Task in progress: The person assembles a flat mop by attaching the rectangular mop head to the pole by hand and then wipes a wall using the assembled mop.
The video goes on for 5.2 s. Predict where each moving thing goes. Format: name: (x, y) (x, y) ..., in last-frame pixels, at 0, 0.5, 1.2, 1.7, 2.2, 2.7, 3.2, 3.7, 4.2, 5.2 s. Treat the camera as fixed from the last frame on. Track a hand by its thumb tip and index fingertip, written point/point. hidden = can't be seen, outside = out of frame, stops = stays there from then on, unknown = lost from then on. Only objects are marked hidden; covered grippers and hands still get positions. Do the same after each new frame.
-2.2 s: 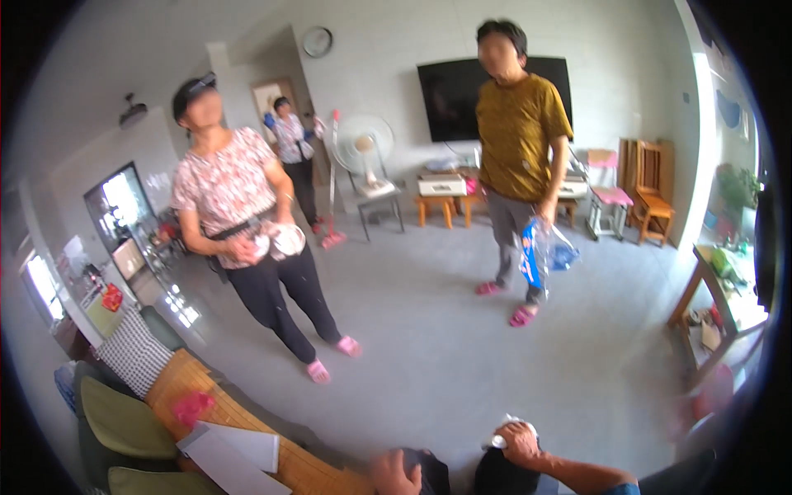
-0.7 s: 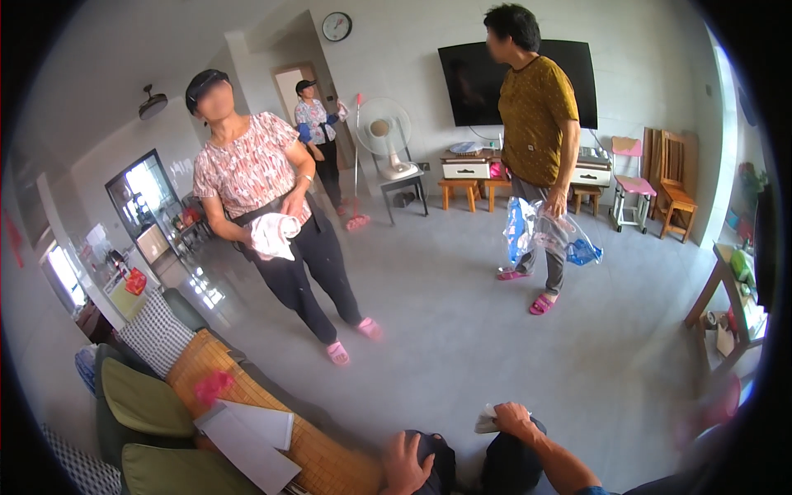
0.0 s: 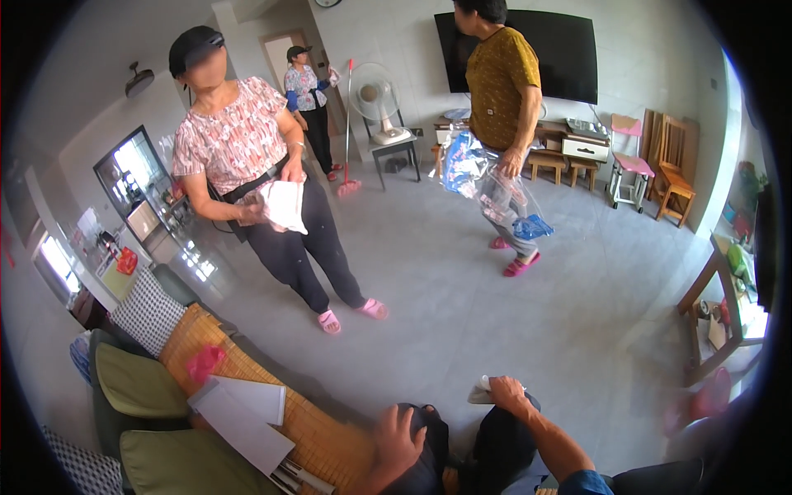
folded white tissue: (480, 391) (479, 391) (488, 392) (489, 390) (489, 390) (481, 390) (477, 393) (474, 379) (470, 378) (469, 385)
left hand: (425, 431)/(410, 411) (424, 430)/(410, 410) (426, 429)/(411, 410) (428, 430)/(412, 409) (427, 430)/(411, 410) (420, 433)/(407, 413) (417, 434)/(403, 414) (409, 433)/(396, 412) stops
right hand: (491, 392)/(492, 389) (490, 391)/(491, 389) (492, 392)/(499, 386) (494, 389)/(501, 384) (493, 389)/(502, 384) (485, 390)/(493, 386) (486, 392)/(487, 388) (485, 384)/(482, 380) (478, 384)/(478, 380) (480, 390)/(479, 387)

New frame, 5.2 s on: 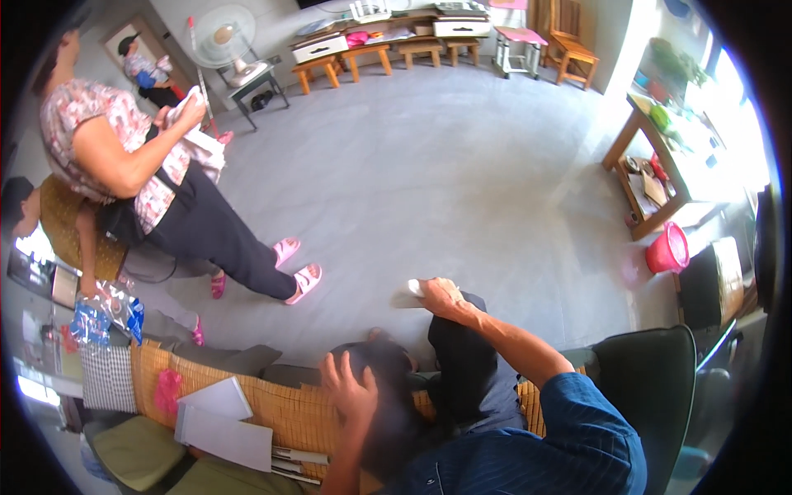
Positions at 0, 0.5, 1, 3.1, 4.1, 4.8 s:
folded white tissue: (408, 295) (417, 299) (432, 294) (417, 290) (446, 296) (447, 294)
left hand: (364, 370)/(343, 355) (371, 371)/(350, 354) (385, 361)/(358, 345) stops
right hand: (421, 296)/(419, 293) (425, 300)/(430, 293) (436, 293)/(439, 284) (431, 290)/(434, 289) (455, 295)/(447, 288) (460, 295)/(449, 286)

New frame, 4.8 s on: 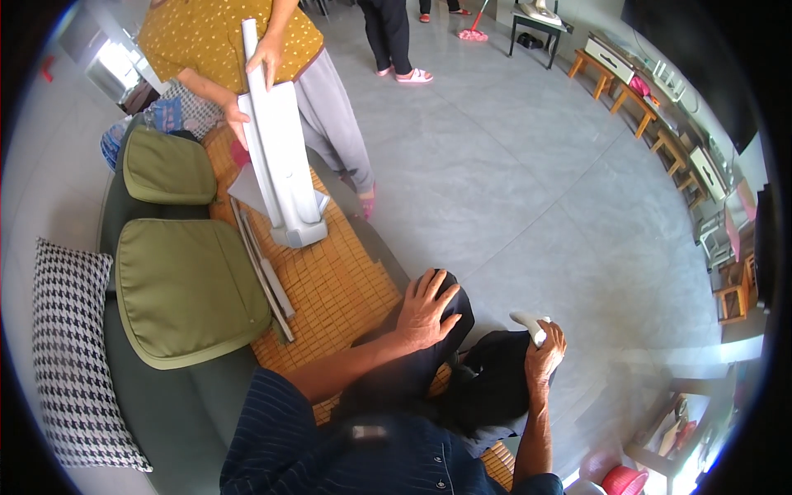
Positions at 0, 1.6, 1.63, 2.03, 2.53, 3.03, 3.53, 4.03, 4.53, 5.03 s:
folded white tissue: (532, 325) (528, 320) (528, 320) (524, 318) (555, 312) (536, 313) (523, 316) (524, 310) (525, 314) (528, 318)
left hand: (457, 318)/(457, 286) (439, 311)/(442, 281) (440, 311)/(442, 281) (437, 311)/(441, 285) (453, 313)/(454, 287) (451, 316)/(451, 289) (442, 315)/(442, 287) (431, 165)/(386, 124) (458, 268)/(462, 234) (441, 304)/(440, 275)
right hand: (537, 336)/(540, 323) (532, 333)/(535, 321) (532, 333)/(535, 321) (527, 329)/(531, 321) (555, 315)/(555, 311) (538, 313)/(543, 323) (521, 322)/(530, 318) (524, 315)/(533, 318) (526, 320)/(534, 321) (529, 324)/(538, 323)

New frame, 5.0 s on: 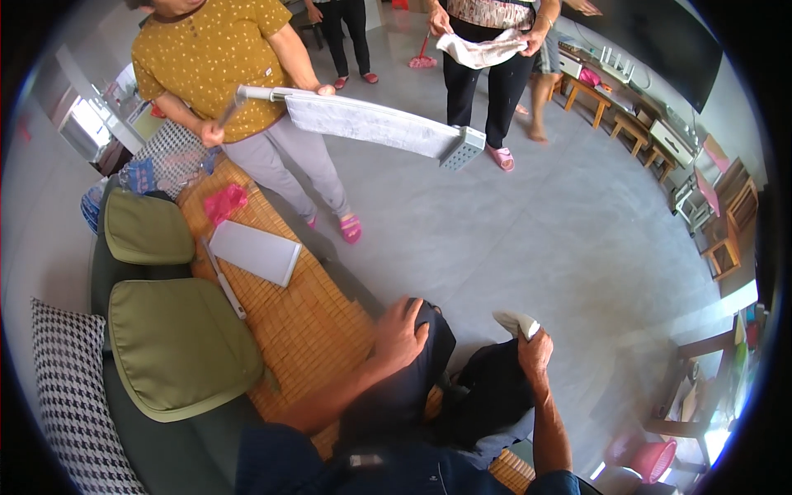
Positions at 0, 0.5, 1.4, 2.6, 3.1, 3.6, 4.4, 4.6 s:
folded white tissue: (517, 324) (515, 323) (500, 310) (503, 313) (502, 314) (512, 316) (514, 321) (517, 321)
left hand: (428, 327)/(421, 300) (440, 332)/(436, 312) (418, 323)/(415, 305) (432, 325)/(426, 306) (432, 328)/(426, 308) (436, 328)/(432, 308) (439, 332)/(435, 311) (442, 330)/(438, 310)
right hand: (520, 329)/(528, 327) (518, 326)/(527, 326) (508, 327)/(509, 318) (507, 324)/(509, 317) (507, 326)/(509, 322) (516, 327)/(521, 322) (517, 330)/(526, 322) (520, 333)/(529, 322)

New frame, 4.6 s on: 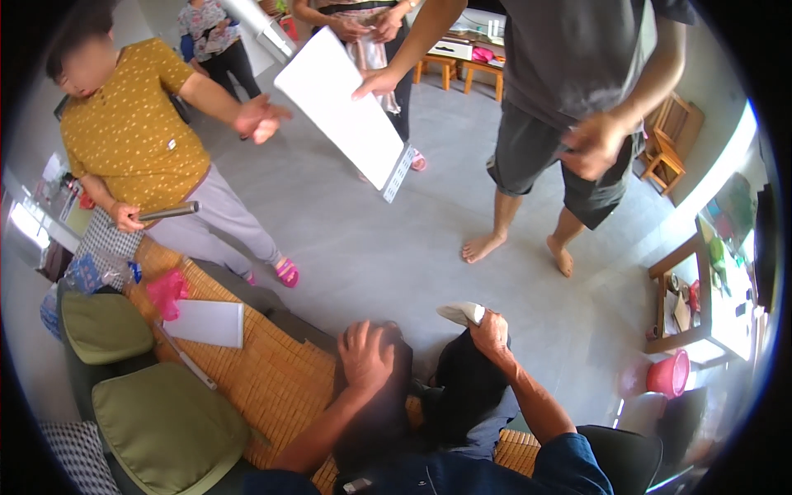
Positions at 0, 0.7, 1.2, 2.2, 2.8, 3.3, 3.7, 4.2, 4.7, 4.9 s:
folded white tissue: (463, 313) (545, 238) (573, 237) (478, 289) (478, 291) (451, 297) (464, 296) stops
right hand: (471, 323)/(475, 310) (547, 236)/(544, 230) (578, 238)/(577, 232) (480, 290)/(479, 283) (477, 296)/(478, 290) (452, 299)/(458, 294) (461, 297)/(460, 286) stops

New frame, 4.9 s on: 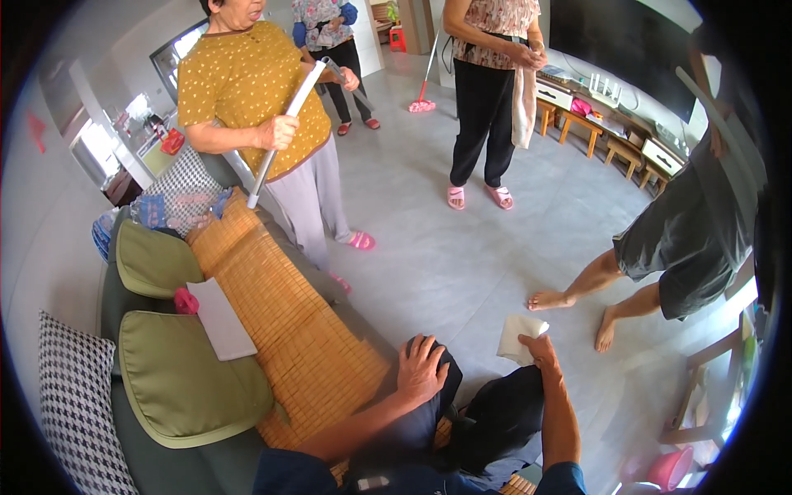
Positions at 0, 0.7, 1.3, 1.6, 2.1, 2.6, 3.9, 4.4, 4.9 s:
folded white tissue: (521, 338) (515, 338) (511, 332) (506, 330) (501, 329) stops
left hand: (447, 365)/(443, 349) (443, 366)/(438, 349) (438, 361)/(432, 344) (436, 361)/(431, 344) (427, 360)/(422, 345) (421, 359)/(417, 343) stops
right hand: (519, 337)/(522, 330) (512, 337)/(516, 333) (505, 331)/(510, 329) (503, 330)/(507, 327) (498, 329)/(502, 327) stops

